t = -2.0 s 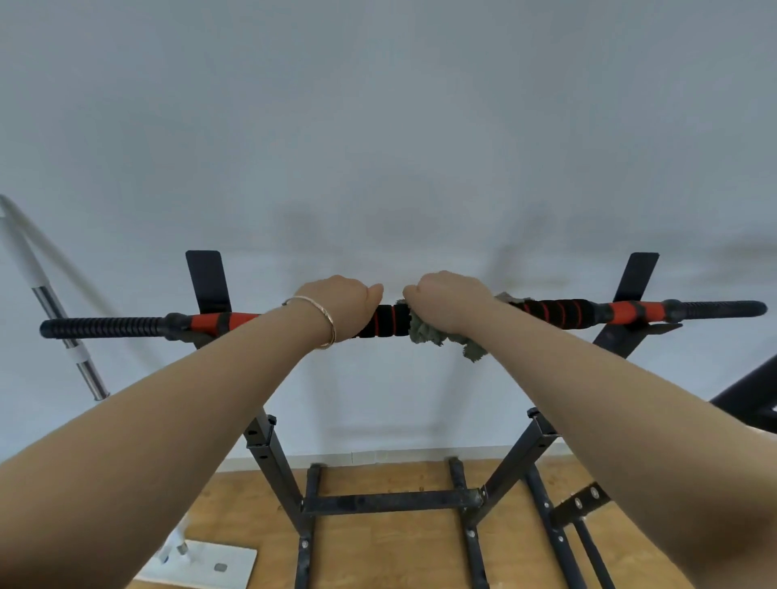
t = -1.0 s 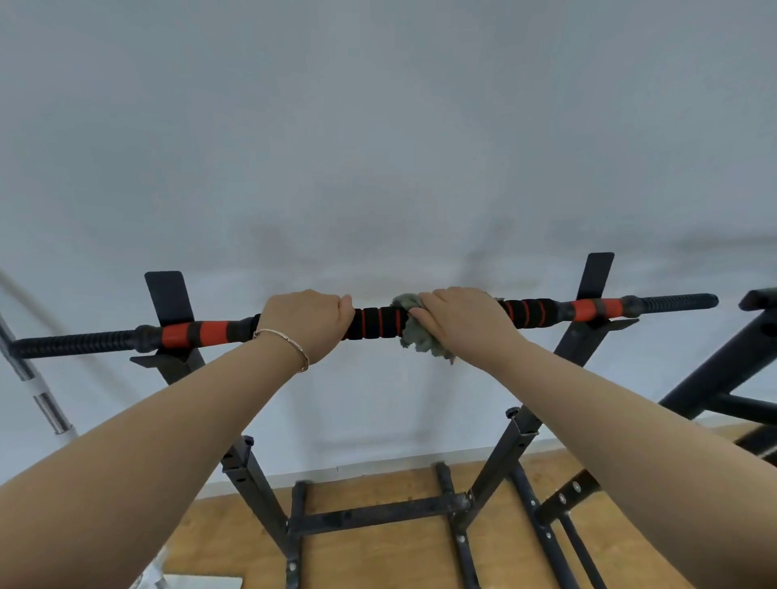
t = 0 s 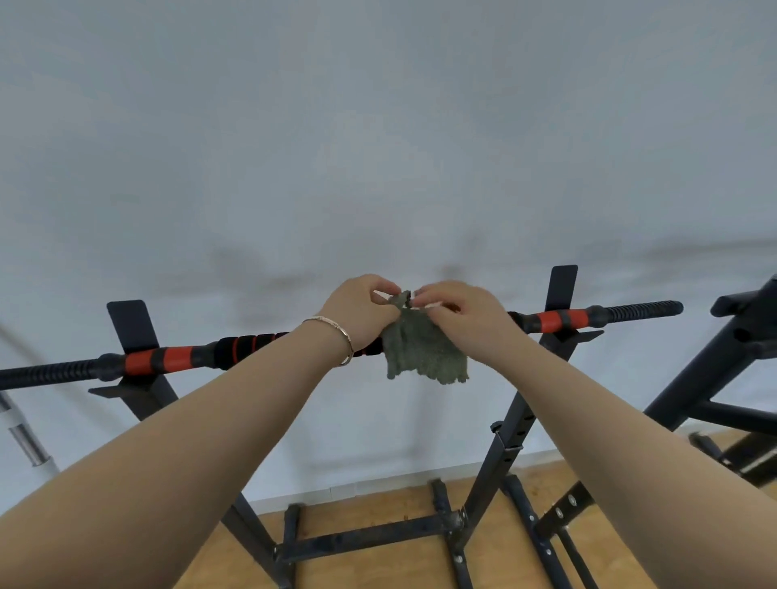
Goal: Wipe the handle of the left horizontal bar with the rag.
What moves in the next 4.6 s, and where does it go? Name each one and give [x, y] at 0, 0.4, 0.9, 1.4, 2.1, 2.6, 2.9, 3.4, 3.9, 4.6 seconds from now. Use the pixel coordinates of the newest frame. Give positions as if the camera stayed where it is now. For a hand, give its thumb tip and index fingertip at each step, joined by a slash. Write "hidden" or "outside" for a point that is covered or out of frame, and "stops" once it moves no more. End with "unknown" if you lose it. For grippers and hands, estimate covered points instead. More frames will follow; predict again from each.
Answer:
green rag: [422, 342] [433, 322] [433, 348] [437, 346] [446, 354] [451, 346] [451, 350] [450, 354] [451, 351] [467, 325]
left hand: [401, 307]/[404, 294] [394, 296]/[414, 274] [369, 314]/[354, 340] [352, 336]/[364, 318] [348, 342]/[358, 335] [369, 333]/[375, 316] [388, 328]/[356, 340] [374, 345]/[328, 348] [385, 362]/[357, 349] [439, 307]/[458, 292]
right hand: [433, 307]/[408, 305] [464, 283]/[468, 292] [394, 323]/[425, 335] [404, 309]/[422, 325] [409, 308]/[426, 324] [433, 320]/[439, 336] [393, 308]/[434, 332] [412, 312]/[434, 331] [412, 317]/[419, 311] [506, 294]/[498, 294]

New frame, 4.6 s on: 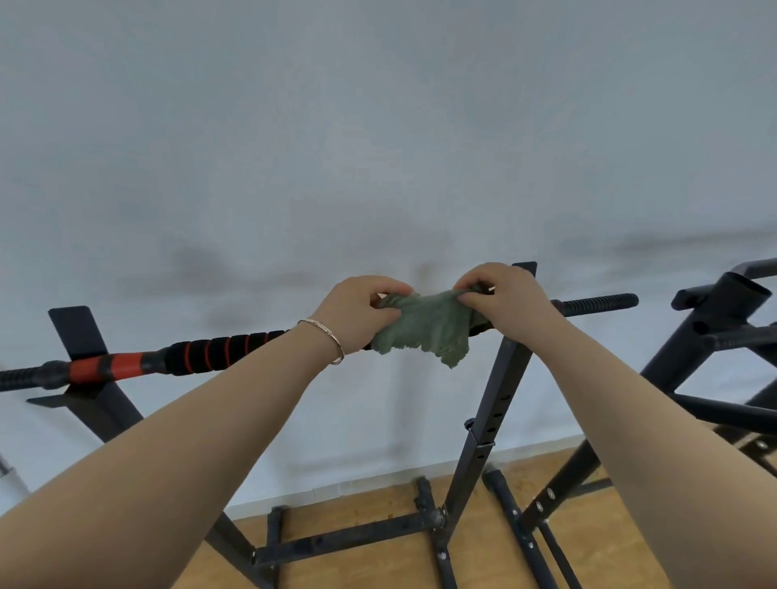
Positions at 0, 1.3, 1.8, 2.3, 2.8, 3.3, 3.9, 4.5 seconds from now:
green rag: [425, 324] [411, 342] [411, 342] [414, 341] [411, 343] [410, 339] [452, 336] [469, 333]
left hand: [395, 307]/[414, 292] [370, 352]/[336, 354] [359, 334]/[333, 345] [349, 359]/[311, 343] [370, 366]/[345, 354] [370, 360]/[344, 342] [446, 333]/[437, 315] [486, 336]/[472, 305]
right hand: [463, 292]/[455, 292] [384, 330]/[425, 330] [387, 315]/[431, 334] [382, 309]/[424, 333] [403, 316]/[430, 338] [401, 308]/[432, 329] [478, 326]/[471, 316] [545, 297]/[541, 300]

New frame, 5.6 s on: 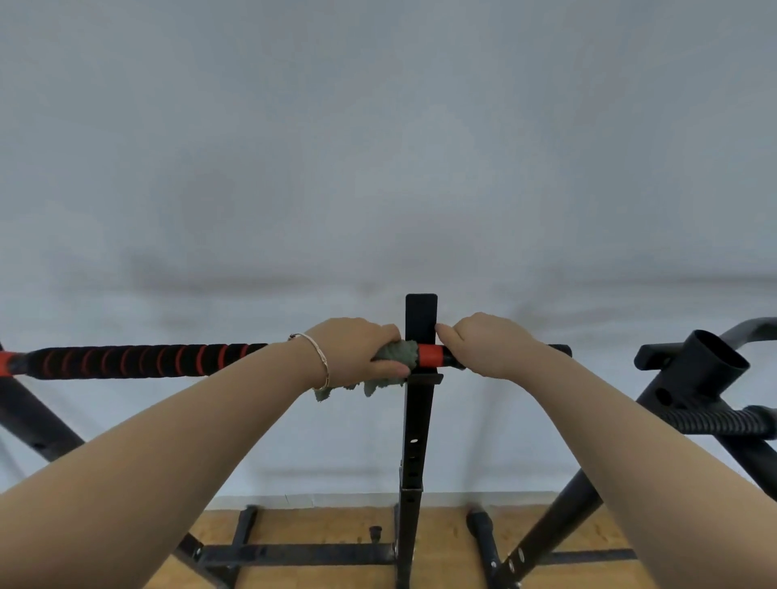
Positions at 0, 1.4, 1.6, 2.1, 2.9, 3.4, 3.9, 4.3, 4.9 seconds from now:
green rag: [379, 364] [369, 370] [379, 364] [383, 363] [373, 368] [390, 354] [363, 365] [427, 348] [423, 360]
left hand: [406, 366]/[392, 355] [402, 355]/[366, 359] [401, 354]/[367, 353] [398, 344]/[366, 354] [407, 348]/[370, 361] [406, 325]/[381, 343] [365, 329]/[354, 342] [407, 323]/[406, 330] [375, 341]/[348, 366]
right hand: [447, 334]/[459, 347] [487, 350]/[478, 344] [468, 339]/[470, 339] [480, 347]/[477, 341] [480, 343]/[481, 342] [453, 322]/[468, 339] [413, 341]/[417, 344] [487, 313]/[487, 319] [429, 339]/[429, 337]

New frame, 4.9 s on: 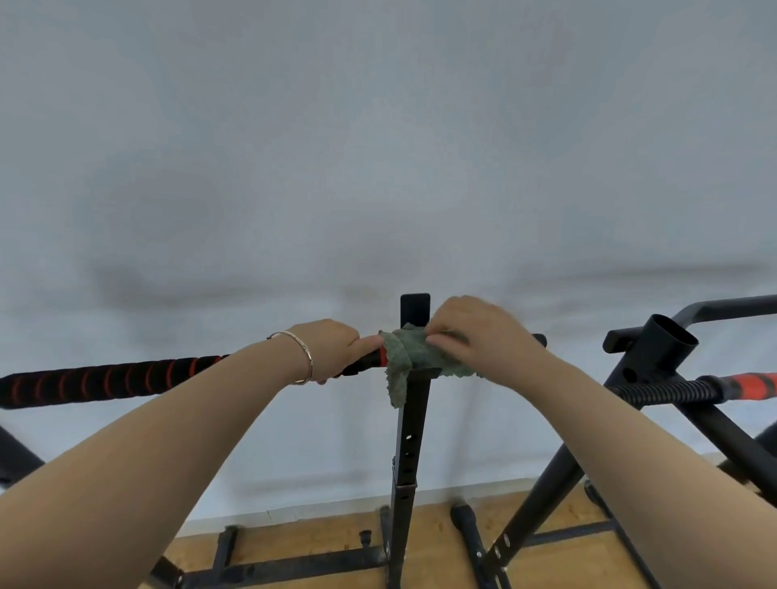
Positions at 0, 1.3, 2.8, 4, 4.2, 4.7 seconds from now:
green rag: [422, 356] [461, 333] [463, 323] [473, 333] [463, 334] [448, 343]
black and red barbell bar with foam grip: [194, 373] [189, 346] [193, 353] [242, 363] [239, 360] [239, 355]
left hand: [373, 341]/[349, 368] [377, 335]/[359, 319] [382, 329]/[363, 337] [365, 356]/[344, 354] [365, 352]/[344, 353] [360, 349]/[336, 349]
right hand: [428, 336]/[426, 334] [420, 335]/[440, 340] [437, 286]/[476, 312] [472, 313]/[481, 327] [447, 311]/[448, 325] [420, 308]/[435, 319]

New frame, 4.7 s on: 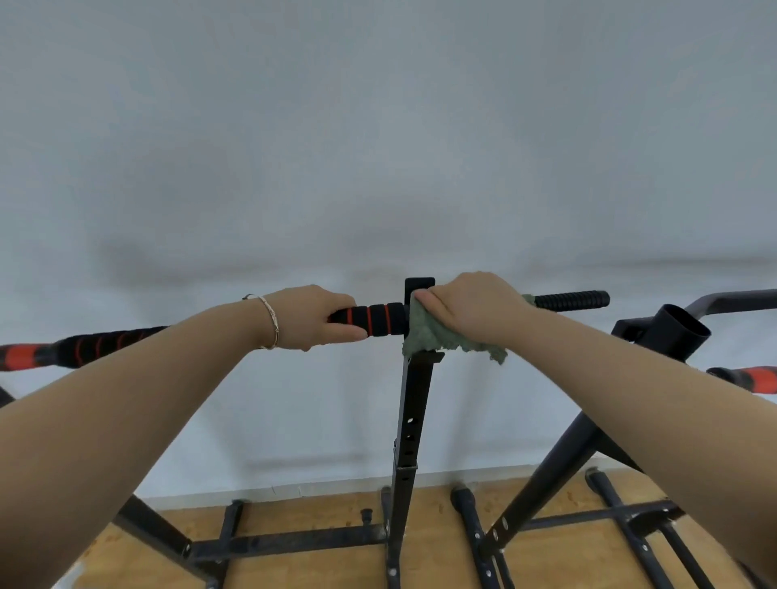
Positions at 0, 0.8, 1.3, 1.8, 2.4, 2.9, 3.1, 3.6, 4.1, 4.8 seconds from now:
green rag: [452, 328] [474, 326] [480, 322] [434, 327] [451, 328] [494, 325] [494, 332] [496, 335] [484, 321] [511, 330]
black and red barbell bar with foam grip: [240, 334] [233, 342] [229, 341] [188, 346] [207, 346] [221, 341] [221, 342] [227, 340] stops
left hand: [363, 332]/[338, 331] [410, 314]/[403, 315] [418, 319]/[396, 322] [376, 325]/[361, 335] [429, 310]/[400, 324] [433, 313]/[399, 318] [467, 321]/[440, 307] [474, 314]/[441, 320] [462, 318]/[422, 316] [435, 328]/[401, 329]
right hand: [424, 291]/[439, 304] [500, 318]/[506, 320] [482, 286]/[504, 309] [440, 318]/[462, 316] [456, 302]/[480, 314] [491, 317]/[506, 308] [492, 321]/[507, 309] [491, 296]/[512, 312] [486, 292]/[513, 305] [486, 289]/[525, 312]

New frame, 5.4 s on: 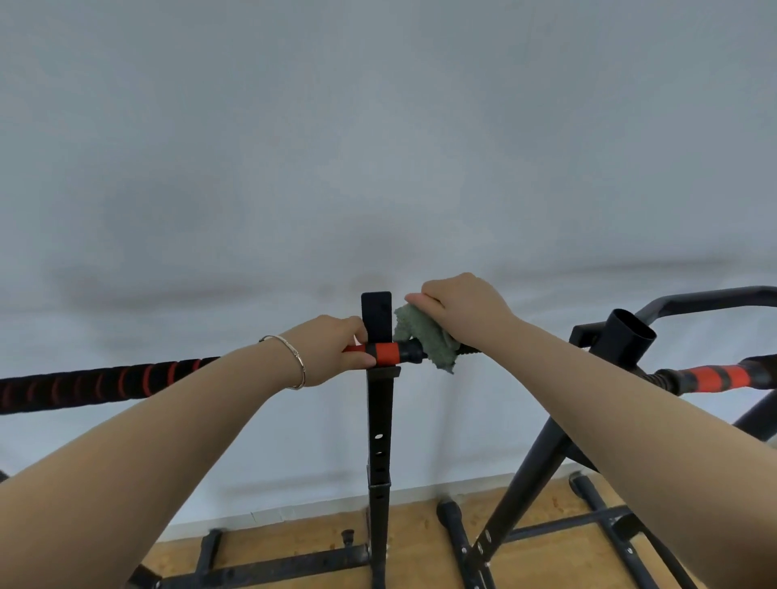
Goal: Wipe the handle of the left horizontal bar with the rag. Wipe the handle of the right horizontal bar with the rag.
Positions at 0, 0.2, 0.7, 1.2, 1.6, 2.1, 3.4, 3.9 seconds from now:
green rag: [427, 334] [429, 340] [417, 332] [385, 331] [373, 296] [400, 395] hidden hidden
left hand: [371, 357]/[359, 344] [365, 348]/[353, 339] [394, 331]/[385, 327] [331, 294]/[339, 297] [313, 272]/[327, 267] [331, 334]/[328, 326] unknown
right hand: [411, 292]/[446, 312] [408, 313]/[429, 328] [408, 306]/[395, 307] [428, 338]/[412, 325] [434, 282]/[418, 280] [490, 403]/[494, 369] unknown

